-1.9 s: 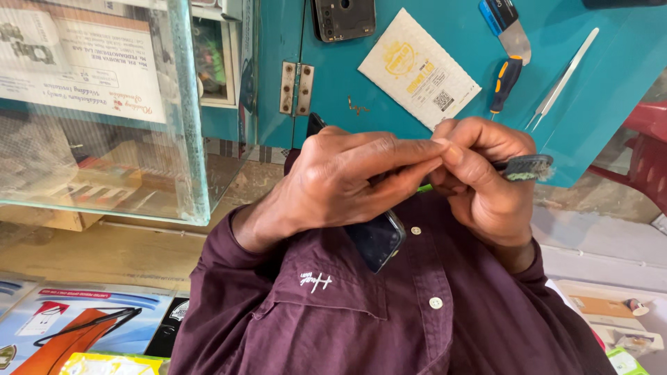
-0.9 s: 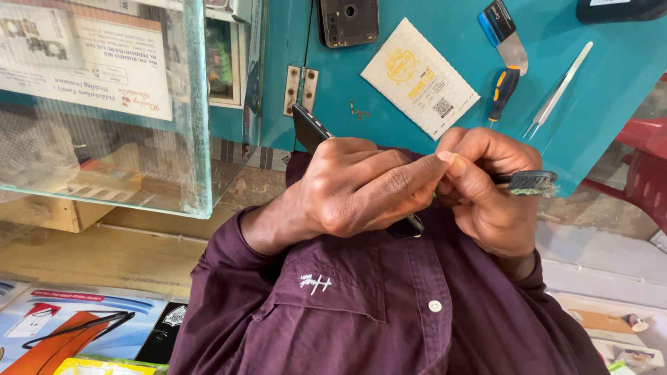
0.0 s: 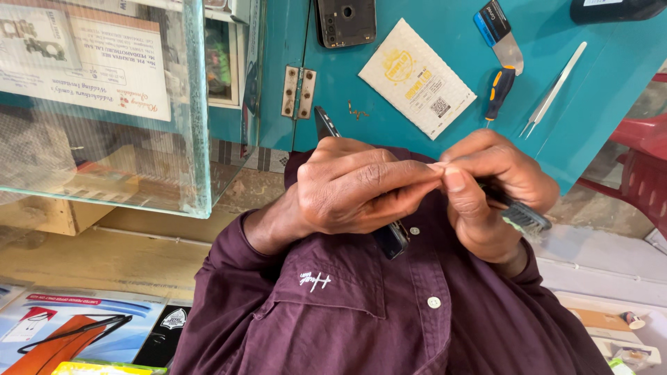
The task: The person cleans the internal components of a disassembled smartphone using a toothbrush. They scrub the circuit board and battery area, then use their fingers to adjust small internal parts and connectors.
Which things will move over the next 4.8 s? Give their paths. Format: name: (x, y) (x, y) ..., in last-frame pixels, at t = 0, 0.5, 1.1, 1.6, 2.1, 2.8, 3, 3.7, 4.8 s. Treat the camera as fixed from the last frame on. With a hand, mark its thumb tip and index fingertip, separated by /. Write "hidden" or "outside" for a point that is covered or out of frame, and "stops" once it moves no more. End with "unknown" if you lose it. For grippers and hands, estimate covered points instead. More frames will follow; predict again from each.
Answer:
green and black toothbrush: (496, 197) (485, 196) (479, 190) (487, 189) (478, 187) (473, 187) (454, 206) (460, 202) (446, 209)
opened smartphone with exposed battery: (363, 185) (369, 187) (375, 187) (366, 190) (367, 191) (375, 204) (358, 163) (387, 123) (370, 158)
left hand: (436, 180)/(435, 162) (438, 174)/(426, 164) (428, 165)/(414, 156) (431, 173)/(425, 152) (429, 171)/(417, 158) (409, 154)/(400, 143) (368, 83)/(377, 84) (322, 63)/(384, 65) (312, 116)/(364, 127)
right hand: (453, 171)/(454, 174) (445, 165)/(452, 165) (433, 167)/(441, 167) (447, 163)/(452, 161) (438, 161)/(449, 155) (432, 174)/(448, 156) (397, 230)/(413, 160) (412, 150)/(431, 150) (380, 192)/(394, 175)

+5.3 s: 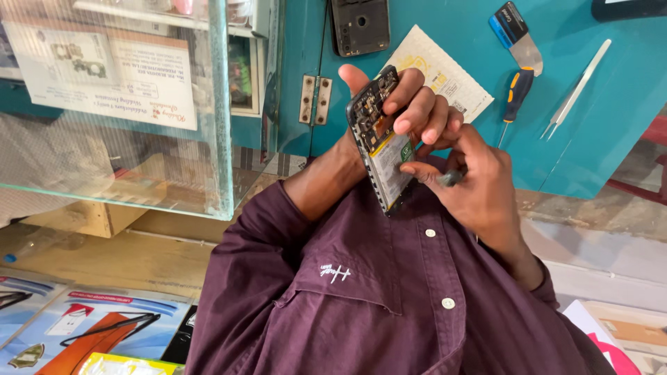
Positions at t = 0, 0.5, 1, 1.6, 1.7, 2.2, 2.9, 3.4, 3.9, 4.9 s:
green and black toothbrush: (457, 175) (500, 134) (489, 93) (479, 5) (478, 4) (473, 15) stops
opened smartphone with exposed battery: (386, 143) (432, 106) (440, 92) (437, 89) (437, 90) (429, 88) stops
phone circuit board: (373, 109) (424, 79) (418, 74) (414, 71) stops
left hand: (342, 65)/(388, 112) (388, 38)/(464, 41) (393, 98)/(401, 50) (394, 99)/(397, 60) (394, 99)/(397, 60) (391, 94)/(394, 61) (394, 93)/(397, 67) (393, 91)/(396, 69) (393, 90)/(396, 66) (394, 89)/(395, 62)
right hand: (407, 167)/(435, 138) (455, 135)/(458, 126) (467, 99)/(473, 91) (456, 41)/(478, 5) (454, 22)/outside (407, 111)/(439, 55) (409, 100)/(435, 60) (408, 98)/(426, 59) (408, 99)/(427, 63) (404, 100)/(429, 53)

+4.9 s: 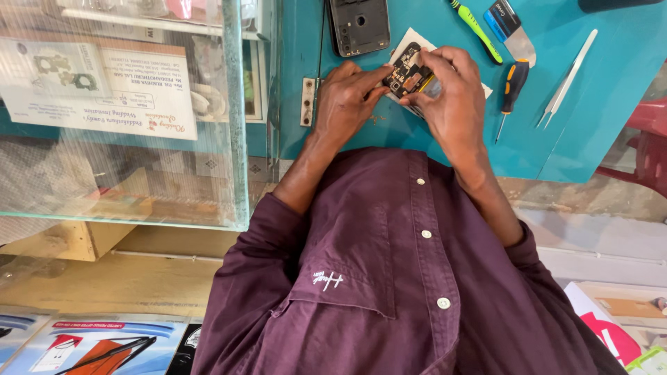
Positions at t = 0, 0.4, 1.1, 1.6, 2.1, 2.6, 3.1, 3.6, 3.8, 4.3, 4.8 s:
left hand: (389, 91)/(390, 64) (388, 90)/(389, 61) (408, 98)/(417, 66) (406, 95)/(413, 60) (405, 106)/(397, 57) (395, 104)/(393, 61) (390, 100)/(391, 63) (389, 95)/(390, 65) (388, 97)/(390, 66) (389, 99)/(389, 71) (387, 97)/(382, 75)
right hand: (401, 102)/(424, 54) (410, 102)/(444, 57) (432, 79)/(444, 63) (431, 75)/(441, 59) (426, 79)/(439, 60) (404, 108)/(429, 62) (404, 107)/(431, 61) (407, 105)/(437, 60) (406, 105)/(436, 60) (406, 109)/(436, 68) (403, 111)/(431, 71)

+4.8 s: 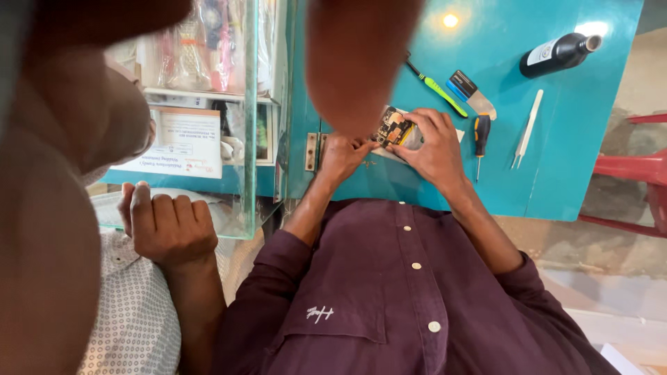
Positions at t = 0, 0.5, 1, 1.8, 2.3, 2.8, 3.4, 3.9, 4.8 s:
opened smartphone with exposed battery: (403, 132) (398, 136) (399, 137) (400, 137) (404, 136) (405, 135) (416, 130) (406, 154) (408, 166)
phone circuit board: (392, 127) (387, 130) (387, 131) (387, 129) (391, 129) (392, 128) (408, 109) (419, 122) (422, 137)
left hand: (377, 143)/(370, 126) (374, 146)/(370, 127) (373, 146)/(371, 126) (376, 147)/(370, 126) (377, 144)/(373, 124) (380, 142)/(375, 123) (394, 132)/(401, 117) (392, 133)/(403, 127) (400, 157)/(402, 141)
right hand: (387, 149)/(403, 116) (384, 151)/(400, 121) (385, 151)/(401, 119) (382, 147)/(398, 116) (385, 143)/(402, 115) (390, 144)/(406, 111) (395, 137)/(427, 94) (422, 157)/(452, 101) (423, 153)/(441, 110)

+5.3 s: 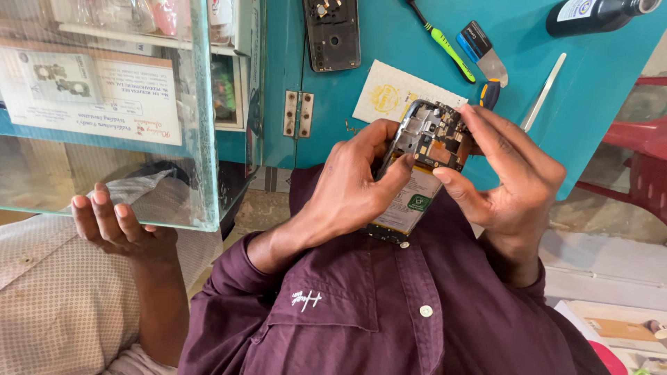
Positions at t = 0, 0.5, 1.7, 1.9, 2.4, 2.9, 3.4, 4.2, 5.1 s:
opened smartphone with exposed battery: (412, 174) (405, 172) (406, 170) (405, 169) (406, 167) (404, 168) (409, 170) (402, 167) (394, 166)
phone circuit board: (440, 136) (431, 136) (427, 134) (424, 133) (425, 131) (419, 132) (427, 136) (417, 133) (409, 130)
left hand: (406, 158)/(402, 141) (413, 162)/(397, 139) (406, 165)/(406, 132) (402, 161)/(404, 130) (402, 160)/(401, 131) (403, 162)/(403, 131) (404, 157)/(408, 139) (392, 145)/(400, 141) (381, 140)/(399, 134)
right hand: (432, 162)/(470, 105) (421, 166)/(460, 107) (421, 158)/(452, 105) (431, 156)/(454, 103) (424, 159)/(448, 102) (428, 157)/(446, 105) (434, 155)/(452, 111) (424, 165)/(445, 143) (422, 154)/(436, 154)

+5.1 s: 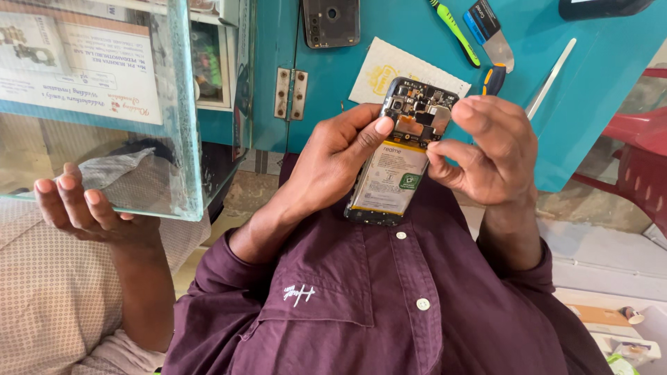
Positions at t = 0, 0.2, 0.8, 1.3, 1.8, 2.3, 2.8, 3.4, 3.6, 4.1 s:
opened smartphone with exposed battery: (399, 153) (403, 155) (406, 161) (406, 165) stops
phone circuit board: (418, 114) (423, 116) (430, 123) (433, 129) (435, 133) (440, 136) (451, 125) (442, 127) (441, 129) (438, 131)
left hand: (387, 124)/(406, 118) (398, 135)/(410, 122) (391, 139)/(411, 127) (400, 146)/(413, 126) (400, 147)/(411, 130) (402, 151)/(409, 132) (418, 155)/(395, 133) (386, 150)/(408, 120) stops
right hand: (428, 140)/(444, 141) (434, 147)/(461, 110) (419, 156)/(450, 96) (442, 130)/(450, 115) (458, 109)/(446, 105) (458, 120)/(468, 111) (470, 95)/(492, 85) (453, 99)/(461, 88) (460, 91)/(456, 91) (454, 94)/(451, 94)

